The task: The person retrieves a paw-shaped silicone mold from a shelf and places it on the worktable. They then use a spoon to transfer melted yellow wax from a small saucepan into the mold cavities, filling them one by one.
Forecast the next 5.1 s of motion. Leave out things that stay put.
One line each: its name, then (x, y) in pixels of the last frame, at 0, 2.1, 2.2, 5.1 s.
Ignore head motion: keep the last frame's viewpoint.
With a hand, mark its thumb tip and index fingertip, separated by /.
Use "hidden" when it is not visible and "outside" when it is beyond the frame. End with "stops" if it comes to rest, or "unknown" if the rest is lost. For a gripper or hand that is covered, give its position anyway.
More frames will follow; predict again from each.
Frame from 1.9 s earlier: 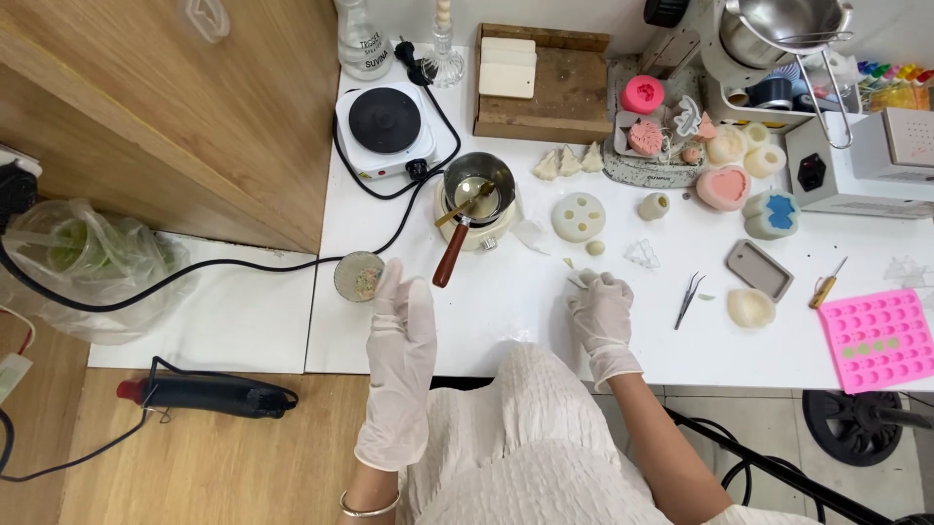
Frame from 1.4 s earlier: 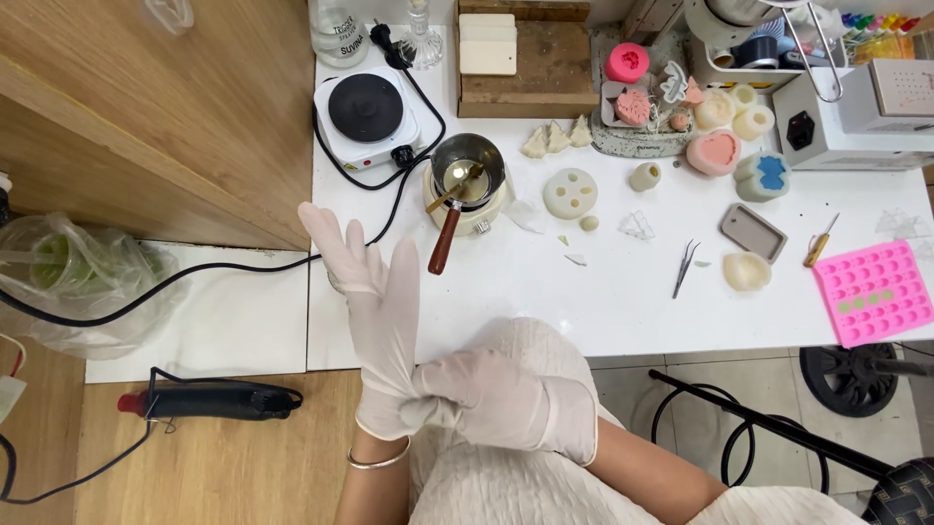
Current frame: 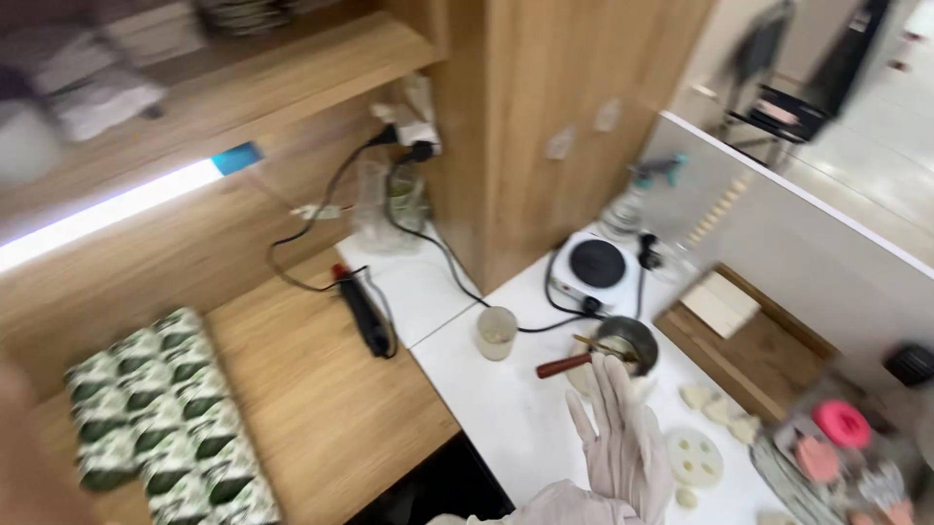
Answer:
paw-shaped white silicone mold: hidden hidden outside (271, 70)
left hand: (129, 183)/(114, 182) outside outside (317, 108)/(244, 34)

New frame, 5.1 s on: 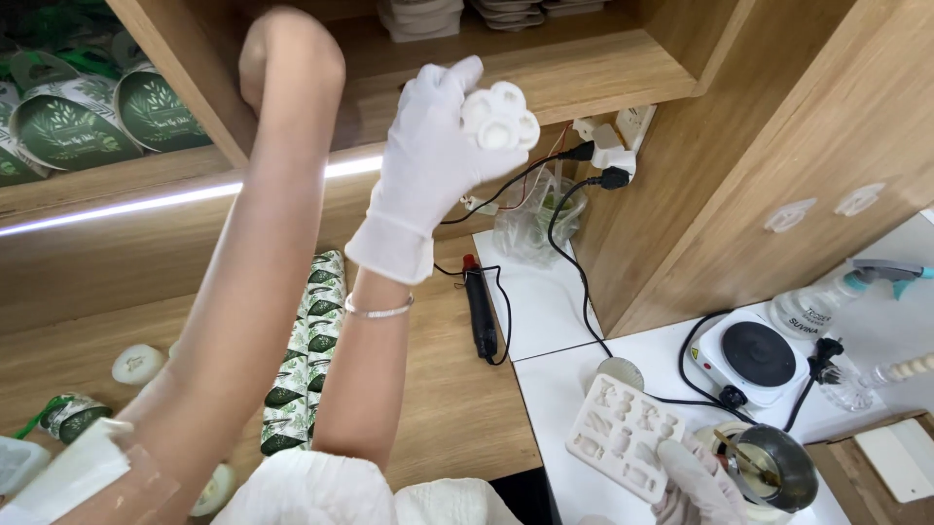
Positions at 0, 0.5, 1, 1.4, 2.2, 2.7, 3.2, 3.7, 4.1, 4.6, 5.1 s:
paw-shaped white silicone mold: (499, 118) (490, 337) (564, 463) outside outside stops
small steel saucepan with wooden handle: (769, 467) (769, 467) (769, 467) (769, 467) (769, 467) (769, 467) (848, 502) (831, 488) (841, 500) outside outside
long gold spoon: (744, 458) (744, 458) (744, 458) (744, 458) (744, 458) (839, 502) outside outside outside outside outside
left hand: (521, 158)/(475, 76) (508, 393)/(465, 278) (589, 495)/(583, 425) outside outside/(641, 496) (690, 493)/(681, 467) (756, 493)/(732, 514) (749, 496)/(729, 520) (744, 513)/outside outside outside

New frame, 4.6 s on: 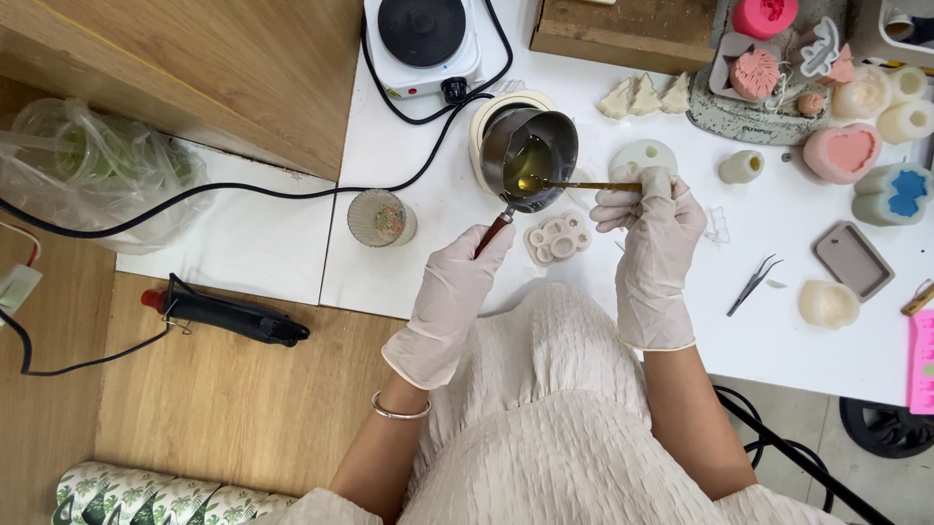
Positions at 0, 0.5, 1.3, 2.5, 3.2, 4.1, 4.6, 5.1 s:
small steel saucepan with wooden handle: (528, 157) (548, 171) (527, 212) (549, 225) (519, 232) (527, 228) (528, 233) (537, 236)
long gold spoon: (581, 185) (594, 201) (616, 246) (589, 245) (609, 256) (578, 245) (578, 251) (592, 251)
left hand: (508, 235)/(502, 248) (526, 247)/(516, 258) (514, 282)/(509, 286) (534, 294)/(522, 296) (509, 296)/(500, 296) (514, 295)/(505, 295) stops
right hand: (658, 168)/(630, 177) (672, 185)/(647, 195) (689, 236)/(663, 243) (654, 244)/(627, 245) (676, 255)/(652, 257) (639, 246)/(613, 245) (642, 248)/(618, 251) (652, 256)/(627, 254)

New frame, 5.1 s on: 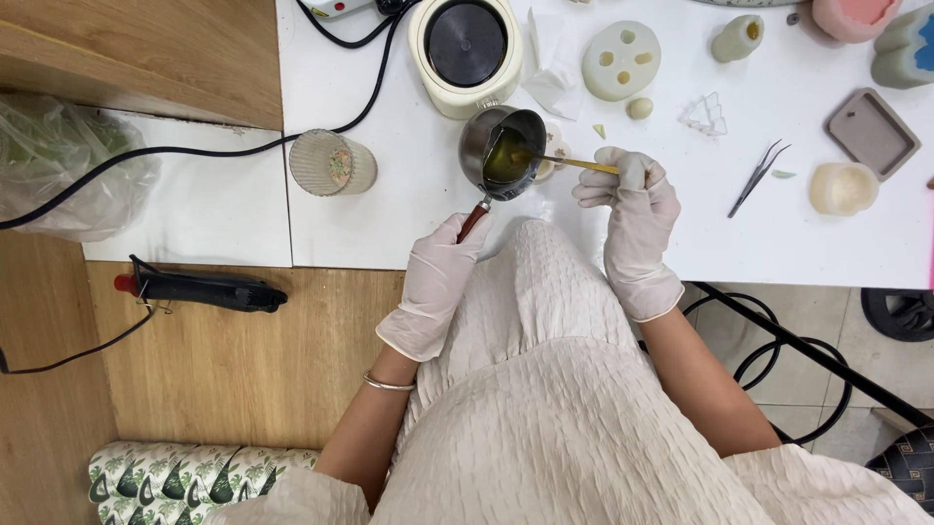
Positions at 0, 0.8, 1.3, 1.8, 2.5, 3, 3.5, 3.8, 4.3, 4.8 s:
long gold spoon: (572, 162) (564, 173) (598, 171) (591, 167) (567, 172) (596, 171) (583, 169) (561, 167) (572, 172) (591, 174)
right hand: (633, 158)/(606, 159) (627, 163)/(603, 166) (665, 166)/(638, 170) (653, 187)/(633, 182) (633, 163)/(608, 165) (658, 167)/(636, 170) (645, 181)/(622, 173) (617, 162)/(591, 162) (641, 165)/(613, 171) (635, 182)/(619, 179)

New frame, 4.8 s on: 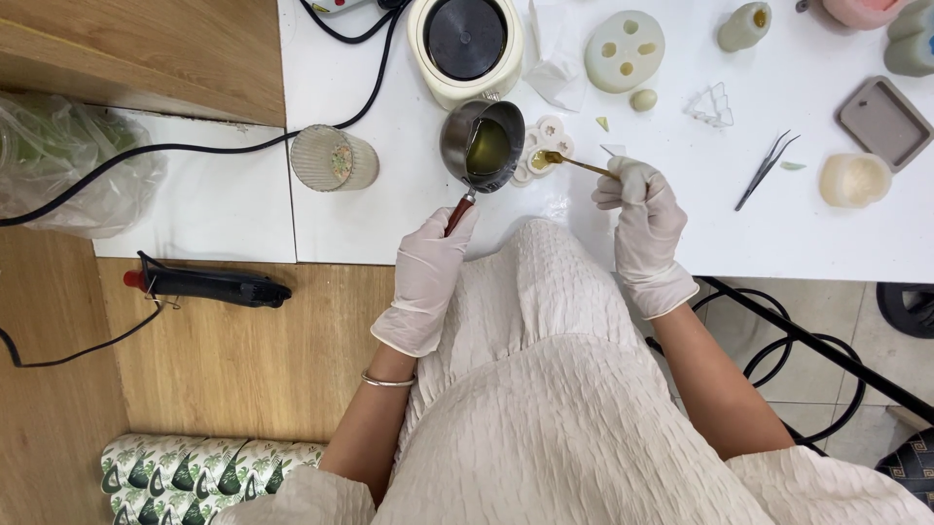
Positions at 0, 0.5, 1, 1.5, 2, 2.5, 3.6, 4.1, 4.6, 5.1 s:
small steel saucepan with wooden handle: (483, 143) (490, 142) (492, 145) (465, 143) (465, 141) (507, 119) outside outside outside outside
long gold spoon: (587, 166) (557, 162) (551, 168) (586, 153) (584, 149) (589, 139) outside outside outside outside
left hand: (474, 214)/(466, 217) (480, 215)/(473, 217) (481, 220)/(474, 222) (465, 214)/(459, 215) (464, 215)/(459, 216) (494, 194)/(489, 200) (553, 80)/(541, 85) (575, 47)/(565, 55) (580, 58)/(567, 63) (570, 50)/(564, 66)
right hand: (631, 172)/(615, 171) (616, 158)/(591, 156) (617, 152)/(592, 160) (650, 137)/(627, 146) (648, 153)/(626, 153) (668, 136)/(627, 135) outside outside outside outside

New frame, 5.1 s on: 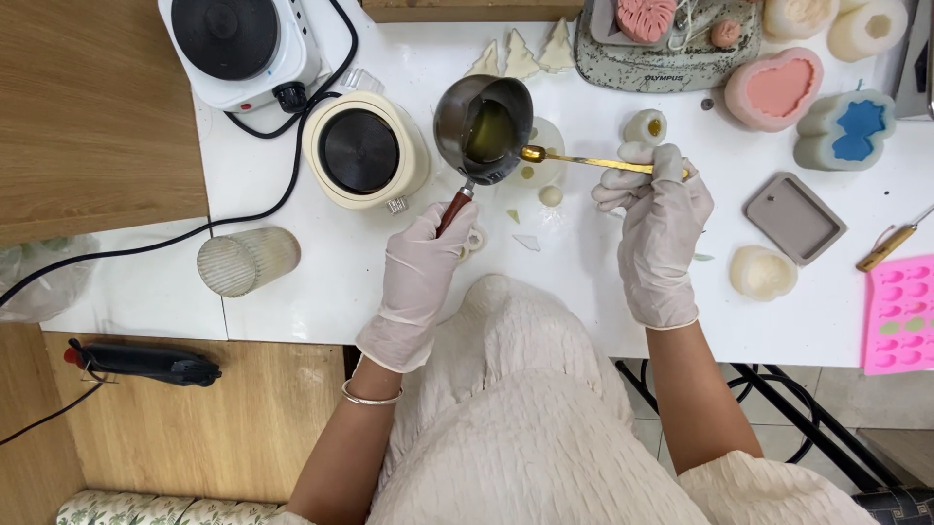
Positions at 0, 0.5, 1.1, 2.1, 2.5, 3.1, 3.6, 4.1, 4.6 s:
small steel saucepan with wooden handle: (483, 127) (482, 128) (487, 132) (472, 132) (468, 134) (477, 135) (487, 140) (473, 138) (468, 140)
long gold spoon: (595, 162) (606, 154) (585, 164) (596, 165) (605, 162) (570, 168) (553, 167) (590, 160) (587, 157)
right hand: (673, 147)/(633, 156) (665, 142)/(639, 151) (655, 164)/(620, 164) (666, 154)/(629, 161) (656, 159)/(631, 159) (634, 172)/(604, 169) (608, 158)/(577, 161) (661, 152)/(626, 158) (632, 164)/(619, 165)

